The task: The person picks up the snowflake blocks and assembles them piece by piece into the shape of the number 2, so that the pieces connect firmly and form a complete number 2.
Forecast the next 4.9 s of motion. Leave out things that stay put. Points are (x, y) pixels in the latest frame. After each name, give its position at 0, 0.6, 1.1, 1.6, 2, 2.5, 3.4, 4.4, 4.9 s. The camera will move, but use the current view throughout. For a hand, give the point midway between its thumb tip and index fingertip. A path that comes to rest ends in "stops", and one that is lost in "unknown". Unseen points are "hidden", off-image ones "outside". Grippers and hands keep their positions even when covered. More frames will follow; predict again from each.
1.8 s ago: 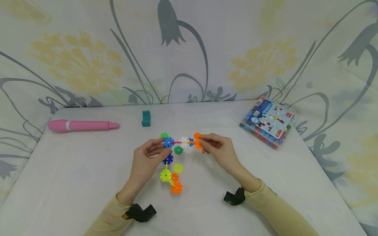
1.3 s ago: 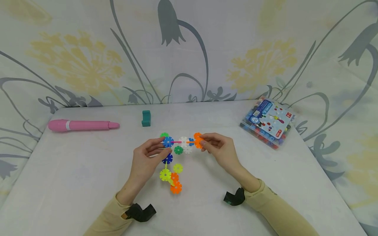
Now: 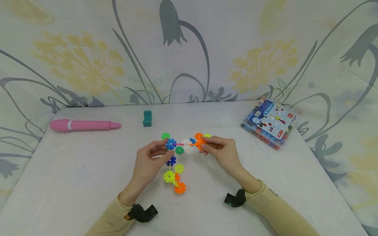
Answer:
multicolored snowflake block chain: (171, 153) (171, 154) (169, 151) (167, 149) (161, 145) (159, 145) (159, 145) (162, 146) (162, 147)
orange snowflake block: (200, 144) (200, 146) (199, 145) (197, 142) (192, 138) (190, 136) (190, 137) (192, 139) (192, 140)
orange snowflake block: (177, 178) (177, 178) (177, 178) (177, 178) (177, 178) (177, 178) (188, 162) (202, 140) (203, 140)
left hand: (174, 147) (174, 147) (171, 144) (169, 142) (162, 138) (160, 136) (161, 136) (163, 138) (164, 139)
right hand: (202, 143) (202, 144) (201, 141) (202, 140) (198, 144) (178, 172) (189, 163) (205, 142) (206, 142)

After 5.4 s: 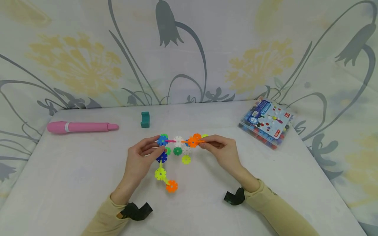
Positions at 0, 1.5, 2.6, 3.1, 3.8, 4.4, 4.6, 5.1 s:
multicolored snowflake block chain: (162, 149) (166, 154) (165, 163) (168, 172) (169, 179) (170, 182) stops
orange snowflake block: (193, 142) (196, 142) (193, 147) (192, 151) (191, 153) (189, 154) stops
orange snowflake block: (201, 142) (204, 139) (202, 143) (200, 145) (198, 146) (197, 148) (198, 147) (197, 151)
left hand: (164, 142) (169, 147) (177, 152) (183, 159) (187, 159) stops
right hand: (203, 143) (206, 141) (201, 145) (200, 146) (198, 146) (197, 149) (199, 147) (198, 151)

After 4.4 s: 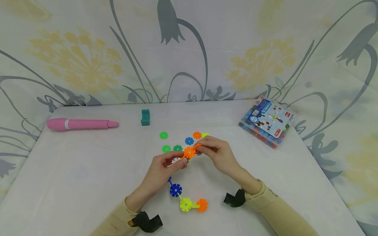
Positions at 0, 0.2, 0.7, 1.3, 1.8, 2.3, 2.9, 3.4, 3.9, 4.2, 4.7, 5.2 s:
multicolored snowflake block chain: (170, 180) (170, 181) (169, 183) (169, 185) (168, 185) (167, 184) (167, 180) (166, 180) (161, 175) stops
orange snowflake block: (190, 153) (190, 153) (190, 156) (190, 158) (190, 159) (190, 158) (187, 152) (185, 152) (177, 147) stops
orange snowflake block: (197, 146) (198, 146) (197, 149) (197, 151) (197, 152) (196, 152) (193, 147) (192, 146) (183, 140) (180, 138) stops
left hand: (188, 157) (188, 156) (187, 156) (188, 158) (188, 159) (188, 159) (184, 153) (183, 154) (177, 149) stops
right hand: (198, 148) (199, 145) (199, 149) (198, 153) (197, 153) (197, 152) (194, 148) (194, 147) (190, 148) (188, 154) (187, 161) (189, 162)

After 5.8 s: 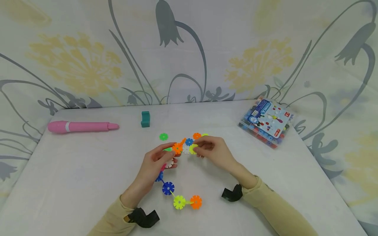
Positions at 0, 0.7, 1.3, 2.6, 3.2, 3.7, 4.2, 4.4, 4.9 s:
multicolored snowflake block chain: (161, 177) (163, 181) (163, 181) (162, 180) (158, 176) (155, 174) (153, 174) (155, 175) (156, 177)
orange snowflake block: (183, 142) (189, 148) (189, 149) (188, 147) (184, 144) (180, 141) (179, 140) (182, 143) (184, 146)
yellow snowflake block: (193, 149) (195, 143) (195, 144) (194, 143) (190, 140) (186, 137) (185, 136) (188, 138) (190, 141)
white snowflake block: (186, 149) (186, 149) (186, 149) (186, 149) (186, 149) (187, 149) (195, 144) (199, 137) (200, 137)
right hand: (195, 148) (198, 140) (196, 142) (198, 138) (193, 147) (189, 151) (196, 145) (201, 137) (203, 136)

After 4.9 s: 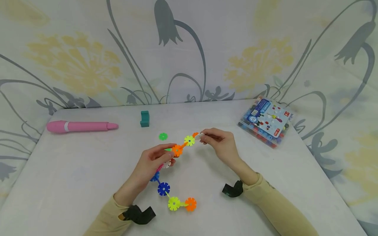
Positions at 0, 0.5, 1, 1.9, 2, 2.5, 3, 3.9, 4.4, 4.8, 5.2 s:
multicolored snowflake block chain: (155, 177) (157, 177) (159, 179) (167, 191) (168, 191) (168, 197) (163, 198) (162, 199) (165, 187) (164, 181) (171, 175)
orange snowflake block: (177, 151) (177, 150) (179, 152) (175, 159) (176, 159) (177, 167) (176, 169) (174, 170) (176, 159) (176, 154) (179, 149)
orange snowflake block: (184, 146) (183, 144) (184, 145) (180, 152) (179, 153) (179, 156) (178, 158) (178, 159) (178, 147) (178, 143) (182, 143)
yellow snowflake block: (190, 141) (188, 139) (189, 140) (184, 145) (184, 146) (183, 150) (183, 152) (182, 154) (182, 142) (182, 138) (182, 134)
white snowflake block: (200, 136) (197, 137) (197, 139) (193, 144) (193, 144) (191, 147) (191, 149) (189, 151) (189, 139) (189, 135) (189, 130)
left hand: (176, 149) (176, 149) (178, 150) (183, 153) (183, 153) (183, 152) (182, 154) (182, 155) (182, 144) (183, 139) (183, 135)
right hand: (203, 136) (201, 139) (200, 142) (195, 146) (195, 146) (195, 150) (194, 152) (193, 153) (193, 142) (191, 136) (191, 131)

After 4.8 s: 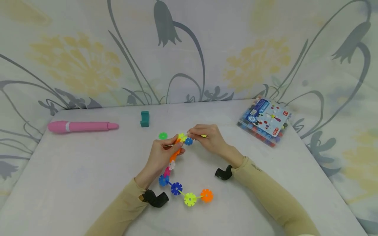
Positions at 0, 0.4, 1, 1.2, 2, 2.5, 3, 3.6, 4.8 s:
multicolored snowflake block chain: (164, 180) (170, 174) (163, 171) (164, 171) (163, 173) (162, 174) (161, 174) (159, 173) (170, 141)
orange snowflake block: (175, 153) (179, 148) (169, 147) (168, 148) (169, 149) (170, 150) (169, 151) (168, 152) (184, 139)
orange snowflake block: (178, 142) (181, 142) (172, 141) (171, 141) (173, 142) (174, 143) (174, 144) (173, 145) (190, 140)
yellow snowflake block: (182, 138) (182, 133) (173, 131) (172, 131) (175, 133) (176, 134) (177, 135) (176, 135) (196, 143)
white snowflake block: (188, 134) (189, 130) (180, 128) (180, 128) (183, 132) (184, 133) (184, 134) (183, 135) (199, 150)
yellow snowflake block: (204, 136) (204, 136) (205, 135) (205, 135) (191, 132) (190, 132) (189, 133) (188, 135) (200, 156)
left hand: (182, 138) (182, 135) (174, 133) (173, 133) (175, 134) (177, 135) (177, 137) (177, 136) (165, 141)
right hand: (190, 135) (191, 131) (205, 134) (206, 136) (195, 130) (193, 129) (192, 131) (192, 133) (198, 142)

